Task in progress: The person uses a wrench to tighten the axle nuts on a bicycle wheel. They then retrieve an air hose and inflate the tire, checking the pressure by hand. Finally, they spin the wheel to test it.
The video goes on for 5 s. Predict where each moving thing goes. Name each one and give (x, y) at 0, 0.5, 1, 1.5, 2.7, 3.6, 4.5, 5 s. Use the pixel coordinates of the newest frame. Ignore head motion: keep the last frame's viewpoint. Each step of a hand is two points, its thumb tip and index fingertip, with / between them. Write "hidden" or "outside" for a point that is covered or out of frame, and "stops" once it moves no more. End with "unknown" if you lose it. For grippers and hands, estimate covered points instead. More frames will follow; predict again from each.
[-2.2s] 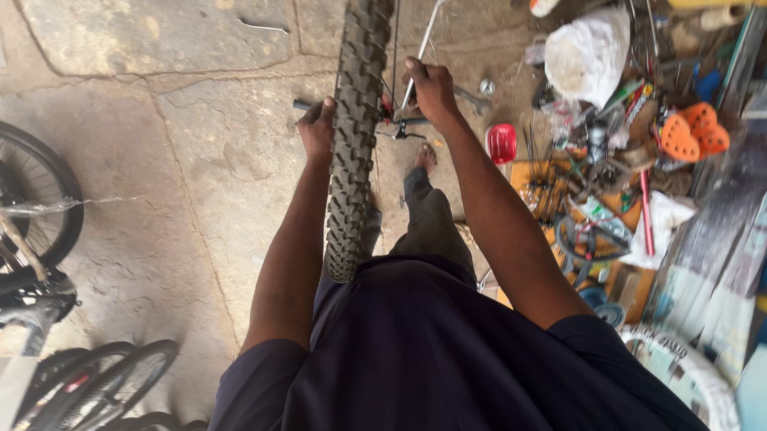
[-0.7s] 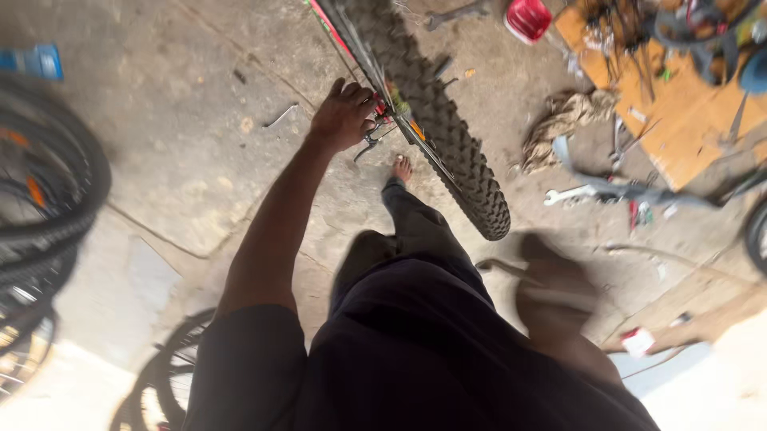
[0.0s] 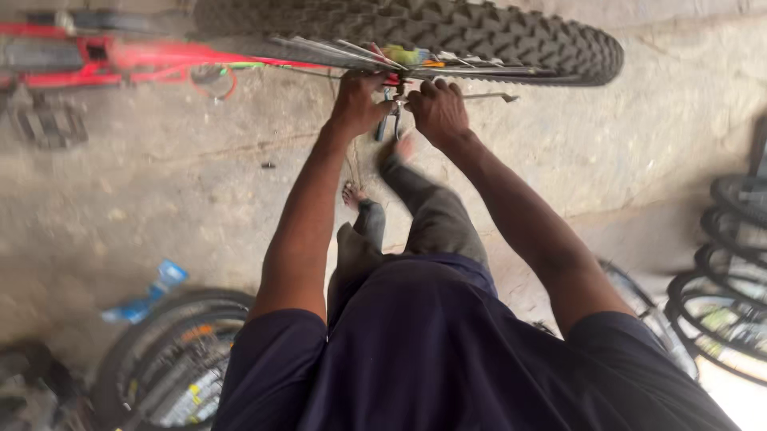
silver offset ring wrench: (461, 97) (458, 109) (408, 114) hidden (408, 110) (449, 103) (354, 92) (357, 93)
knobby-tired wheel of red bicycle: (407, 43) (419, 52) (388, 27) (388, 27) (377, 23) (374, 30) (377, 31) (380, 32)
left hand: (392, 105)/(390, 82) (387, 84)/(384, 80) (366, 129)/(379, 112) (368, 93)/(385, 70) (386, 78)/(388, 79) (370, 78)/(385, 76) stops
right hand: (414, 117)/(411, 114) (410, 100)/(415, 94) (398, 105)/(409, 94) (349, 79)/(352, 72) (409, 109)/(433, 108) (424, 112)/(455, 116) (381, 98)/(402, 95) (384, 102)/(405, 97)

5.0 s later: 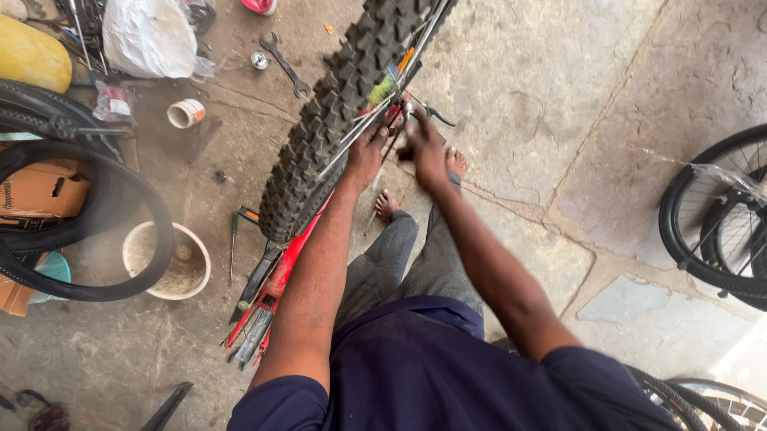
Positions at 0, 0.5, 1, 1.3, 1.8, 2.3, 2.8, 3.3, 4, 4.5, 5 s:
silver offset ring wrench: (389, 150) (402, 125) (451, 62) (392, 155) (386, 156) (418, 104) (467, 54) (457, 70) (450, 58) (500, 52) outside
knobby-tired wheel of red bicycle: (354, 102) (351, 101) (349, 104) (354, 106) (377, 92) (378, 95) (403, 88) (391, 74) (385, 83) (366, 82) (374, 94)
left hand: (386, 127)/(391, 113) (383, 128)/(391, 126) (381, 129)/(387, 129) (380, 131)/(384, 128) (372, 143)/(371, 148) (374, 157)/(370, 149) (400, 139)/(402, 112) (418, 117)/(403, 116) (411, 102)/(369, 89) (427, 148)/(422, 155) (374, 122)/(391, 114)
right hand: (410, 130)/(418, 107) (421, 105)/(426, 92) (466, 59)/(488, 29) (402, 135)/(398, 127) (393, 155)/(394, 141) (418, 129)/(416, 127) outside/(484, 15) (446, 94)/(472, 72) (428, 89)/(432, 78) (506, 55)/(504, 52) outside

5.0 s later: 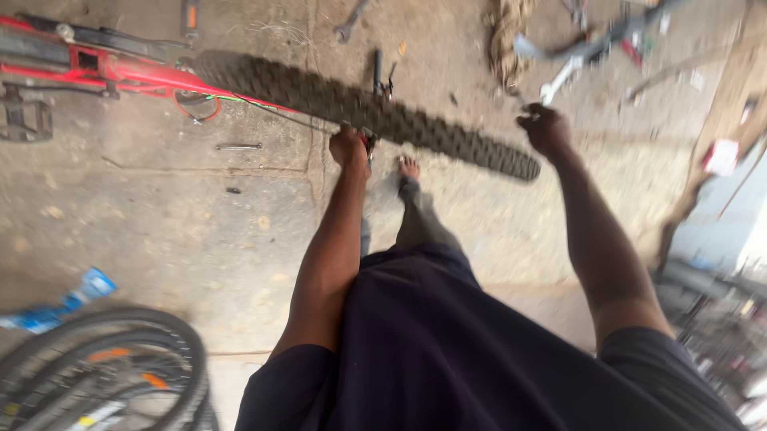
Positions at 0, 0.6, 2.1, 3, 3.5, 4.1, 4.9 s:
silver offset ring wrench: (531, 111) (405, 83) (407, 101) (448, 97) (425, 75) (329, 15) (413, 66)
knobby-tired wheel of red bicycle: (369, 115) (365, 140) (367, 180) (383, 169) (383, 144) (379, 140) (370, 141)
left hand: (347, 123)/(359, 135) (363, 129)/(363, 139) (328, 154)/(323, 162) (327, 146)/(323, 154) (379, 142)/(376, 150) (384, 132)/(383, 140) (367, 132)/(368, 141)
right hand: (517, 120)/(524, 111) (409, 91)/(395, 74) (404, 98)/(402, 94) (490, 110)/(498, 101) (459, 90)/(458, 77) outside (403, 48)/(404, 55)

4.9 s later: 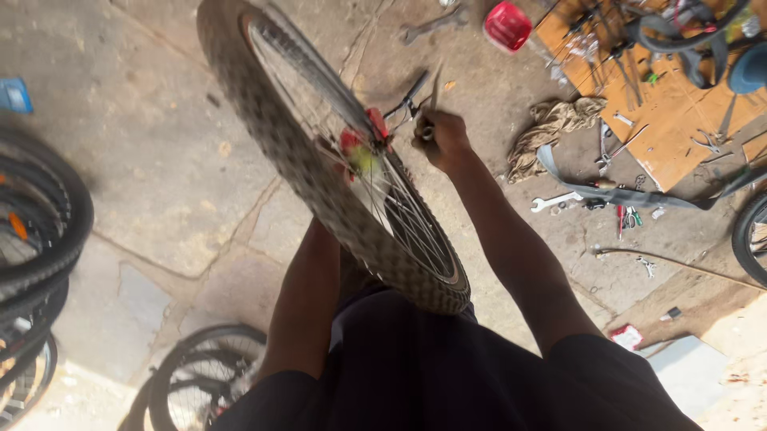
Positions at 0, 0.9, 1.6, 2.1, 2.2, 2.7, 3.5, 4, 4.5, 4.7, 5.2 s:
silver offset ring wrench: (424, 129) (421, 136) (409, 148) (410, 146) (411, 153) (431, 149) (452, 300) (394, 294) (428, 320) (437, 318) (444, 287)
knobby-tired wheel of red bicycle: (348, 162) (348, 155) (344, 159) (348, 158) (350, 163) (347, 151) (389, 147) stops
left hand: (351, 151)/(348, 157) (350, 147)/(348, 154) (352, 153)/(351, 160) (354, 152)/(353, 160) (356, 152)/(355, 160) (355, 138)/(355, 147) (261, 194)/(257, 195) (282, 209)/(276, 207) (267, 231)/(260, 227) (274, 230)/(266, 227) (281, 234)/(273, 231)
right hand: (425, 108)/(422, 114) (426, 150)/(423, 138) (416, 159)/(413, 146) (414, 151)/(416, 162) (413, 157)/(418, 164) (417, 167)/(410, 169) (452, 287)/(448, 295) (387, 291)/(389, 290) (411, 309)/(454, 315) (420, 300)/(466, 305) (438, 265)/(453, 260)

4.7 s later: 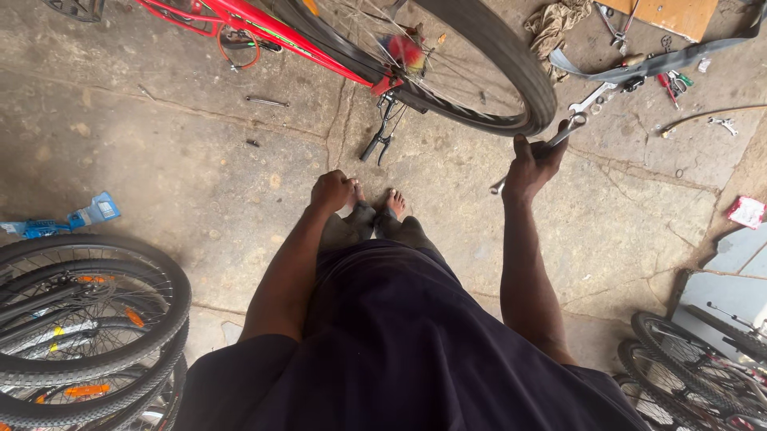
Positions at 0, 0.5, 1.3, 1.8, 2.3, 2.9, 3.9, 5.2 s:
silver offset ring wrench: (542, 151) (532, 147) (396, 107) (399, 107) (412, 115) (380, 77) (444, 141) (429, 117)
knobby-tired wheel of red bicycle: (422, 42) (426, 45) (425, 74) (446, 79) (451, 80) (459, 78) (455, 87) (401, 39)
left hand: (353, 180)/(345, 184) (362, 178)/(353, 183) (371, 75)/(373, 83) (374, 69)/(379, 84) (379, 73)/(383, 89) (380, 71)/(384, 87) (377, 79)/(382, 89) (379, 91)/(372, 56)
right hand: (517, 140)/(564, 122) (516, 126)/(528, 118) (393, 108)/(397, 104) (395, 103)/(393, 105) (412, 113)/(405, 119) (365, 112)/(363, 104) (469, 161)/(466, 152) (446, 131)/(449, 133)

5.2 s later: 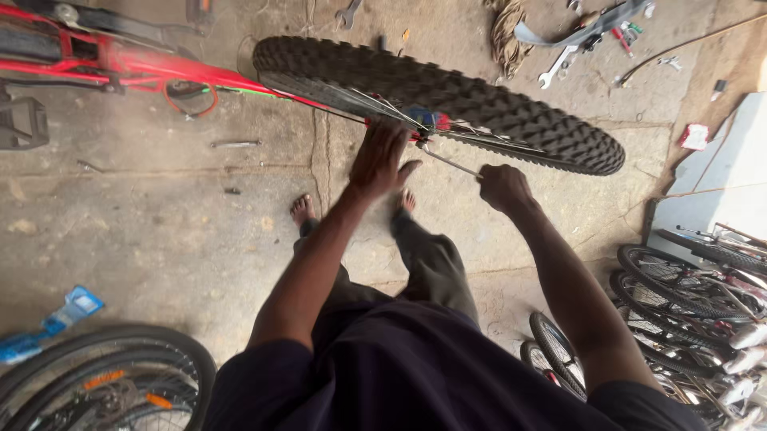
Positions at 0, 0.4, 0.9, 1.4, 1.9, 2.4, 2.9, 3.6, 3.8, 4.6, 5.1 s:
silver offset ring wrench: (455, 164) (441, 163) (424, 162) (462, 164) (444, 157) (491, 186) (491, 186) (450, 159) (450, 162) (449, 177) (450, 159)
knobby-tired wheel of red bicycle: (434, 110) (421, 133) (418, 112) (424, 106) (485, 113) (480, 124) (479, 126) (425, 110) (410, 125) (421, 105) (425, 102)
left hand: (418, 166)/(408, 135) (416, 148)/(423, 122) (415, 156)/(408, 131) (413, 145)/(411, 116) (429, 134)/(391, 122) (439, 115)/(424, 73) (447, 124)/(438, 67) (392, 145)/(399, 120) (400, 137)/(399, 122) (402, 147)/(402, 121) (400, 153)/(400, 119)
right hand: (480, 179)/(481, 178) (473, 173)/(466, 163) (432, 172)/(426, 161) (446, 164)/(443, 156) (439, 161)/(443, 155) (570, 133)/(596, 116) (569, 132)/(591, 126) (462, 165)/(459, 160) (463, 164)/(464, 147) (434, 172)/(434, 169) (457, 171)/(463, 168)

